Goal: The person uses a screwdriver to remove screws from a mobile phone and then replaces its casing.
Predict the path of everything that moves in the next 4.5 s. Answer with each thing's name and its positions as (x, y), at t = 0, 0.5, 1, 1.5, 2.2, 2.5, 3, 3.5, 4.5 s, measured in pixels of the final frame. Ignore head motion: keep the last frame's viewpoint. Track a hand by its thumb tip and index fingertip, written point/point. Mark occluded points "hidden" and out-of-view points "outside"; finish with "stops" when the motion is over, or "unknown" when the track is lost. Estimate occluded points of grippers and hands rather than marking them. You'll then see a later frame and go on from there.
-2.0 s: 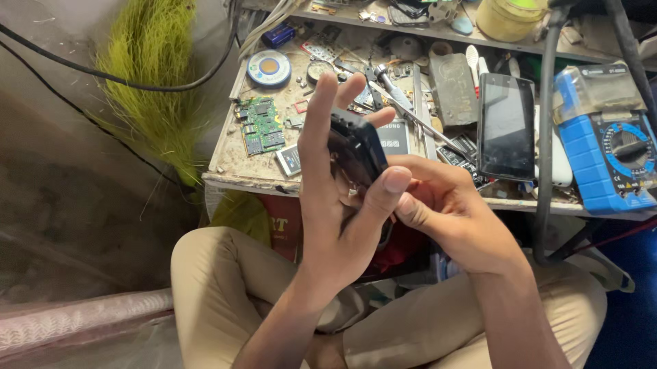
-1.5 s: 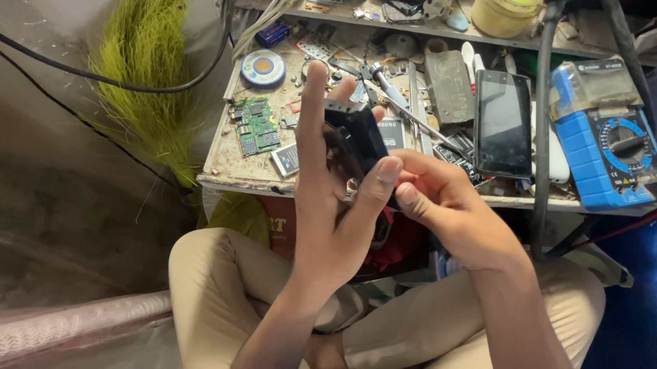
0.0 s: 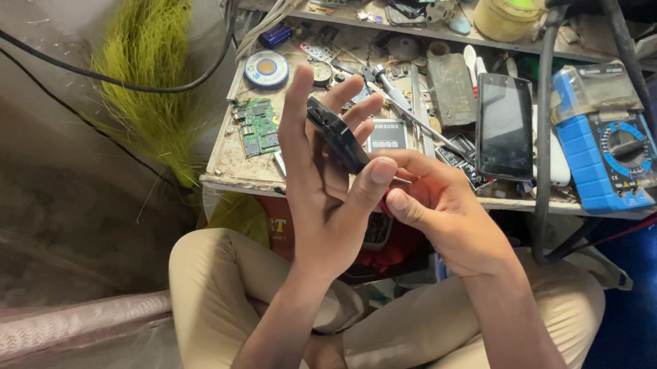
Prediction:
black and red mobile phone: (354, 156) (355, 158) (359, 154) (405, 153) (431, 150) (423, 158) (392, 153) (414, 168) (406, 175)
left hand: (383, 162)/(300, 86) (385, 161)/(318, 90) (304, 148)/(301, 110) (339, 150)/(326, 131) (367, 159)/(346, 116) (418, 204)/(367, 112) (379, 184)/(347, 92) (390, 199)/(368, 104) (397, 211)/(373, 103)
right hand: (392, 197)/(370, 166) (389, 201)/(371, 171) (387, 189)/(390, 158) (463, 159)/(458, 132) (521, 140)/(485, 115) (478, 137)/(453, 125) (410, 212)/(432, 137) (429, 229)/(440, 158) (422, 237)/(430, 155)

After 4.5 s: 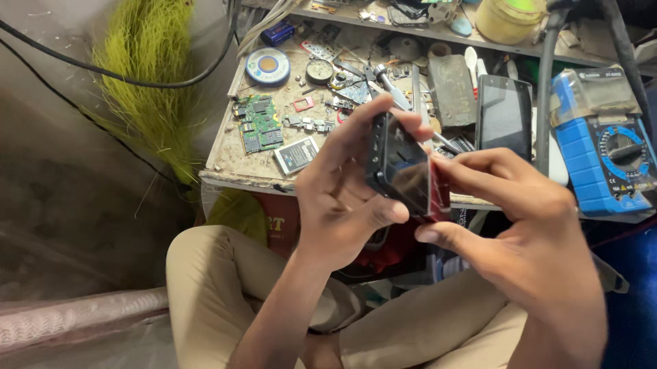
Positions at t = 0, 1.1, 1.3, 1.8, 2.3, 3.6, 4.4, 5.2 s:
black and red mobile phone: (413, 172) (447, 208) (459, 214) (407, 152) (428, 168) (418, 160) (405, 159) (421, 172)
left hand: (406, 207)/(382, 101) (433, 217)/(423, 193) (439, 227)/(429, 201) (385, 165)/(380, 148) (416, 184)/(403, 151) (405, 165)/(406, 144) (399, 164)/(392, 142) (420, 179)/(417, 154)
right hand: (427, 235)/(437, 153) (465, 215)/(486, 209) (480, 215)/(497, 205) (440, 158)/(454, 139) (453, 159)/(469, 149) (444, 152)/(447, 143) (438, 168)/(465, 143) (450, 172)/(454, 120)

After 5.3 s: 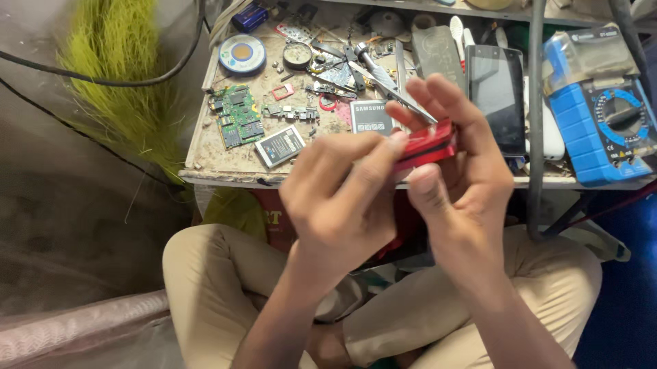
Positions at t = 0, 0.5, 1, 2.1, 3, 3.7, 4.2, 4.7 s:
black and red mobile phone: (413, 152) (437, 157) (435, 155) (391, 161) (399, 157) (422, 168) (417, 168) (482, 145)
left hand: (395, 164)/(399, 135) (437, 178)/(437, 128) (413, 176)/(440, 128) (376, 169)/(374, 148) (383, 162)/(393, 151) (419, 183)/(414, 149) (440, 186)/(419, 148) (430, 243)/(456, 155)
right hand: (422, 168)/(438, 89) (402, 175)/(498, 88) (399, 182)/(461, 90) (432, 166)/(410, 150) (410, 154)/(421, 127) (438, 164)/(447, 142) (447, 153)/(436, 144) (512, 126)/(499, 106)

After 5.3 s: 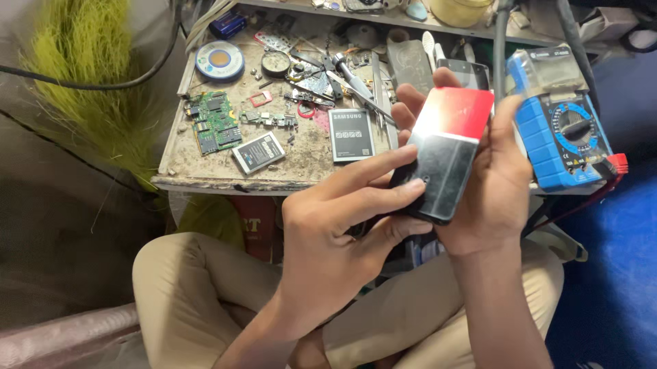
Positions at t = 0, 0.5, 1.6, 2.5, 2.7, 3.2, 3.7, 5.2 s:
black and red mobile phone: (443, 154) (446, 160) (434, 189) (420, 196) (405, 203) (402, 203) (273, 163) (291, 151)
left hand: (426, 223)/(419, 186) (426, 236)/(406, 221) (444, 251)/(415, 155) (390, 199)/(386, 169) (375, 200)/(372, 178) (383, 260)/(303, 148) (206, 152)/(236, 90) (238, 136)/(239, 81)
right hand: (514, 106)/(444, 81) (515, 99)/(446, 75) (477, 234)/(516, 139) (416, 207)/(445, 169) (409, 215)/(433, 183) (432, 228)/(482, 222) (346, 216)/(314, 195) (325, 218)/(331, 171)

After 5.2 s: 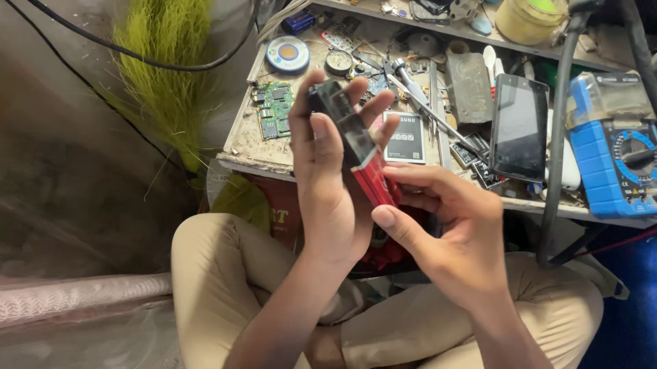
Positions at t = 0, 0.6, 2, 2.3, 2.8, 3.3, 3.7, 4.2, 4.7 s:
black and red mobile phone: (355, 144) (368, 137) (377, 149) (349, 148) (330, 142) (354, 148) (383, 168) (398, 191) (402, 196)
thin metal pry tool: (421, 105) (421, 105) (421, 105) (421, 105) (428, 109) (429, 116) (593, 85) (581, 159) (581, 176)
left hand: (316, 122)/(316, 74) (346, 122)/(338, 66) (344, 140)/(345, 87) (312, 130)/(317, 81) (271, 111)/(302, 59) (308, 108)/(343, 70) (330, 139)/(408, 124) (337, 151)/(429, 178) (343, 162)/(431, 185)
right hand: (378, 211)/(387, 168) (385, 212)/(399, 165) (434, 209)/(413, 169) (395, 189)/(382, 179) (466, 143)/(471, 130) (451, 131)/(449, 107) (529, 96)/(514, 97) (576, 155)/(549, 140) (579, 164)/(547, 154)

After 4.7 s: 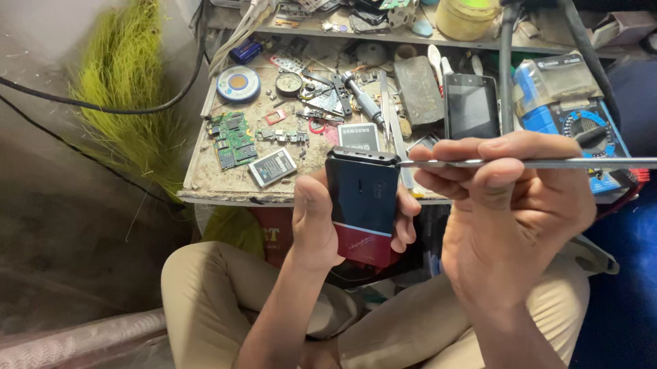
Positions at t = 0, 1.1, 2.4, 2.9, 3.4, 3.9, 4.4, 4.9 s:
black and red mobile phone: (362, 207) (376, 203) (316, 167) (310, 165) (313, 170) (323, 168) (293, 195) (311, 206)
thin metal pry tool: (534, 164) (488, 113) (324, 218) (322, 218) (328, 228) (312, 245) (285, 305) (289, 339)
left hand: (296, 185)/(393, 191) (328, 148)/(418, 151) (246, 155)/(304, 94) (255, 165)/(307, 96) (292, 204)/(308, 105) (328, 189)/(303, 105) (227, 183)/(252, 174) (263, 187)/(272, 179)
right hand: (503, 164)/(486, 151) (463, 130)/(441, 132) (337, 227)/(341, 170) (338, 227)/(340, 170) (350, 230)/(342, 173) (366, 229)/(345, 178) (340, 230)/(323, 199) (346, 227)/(341, 217)

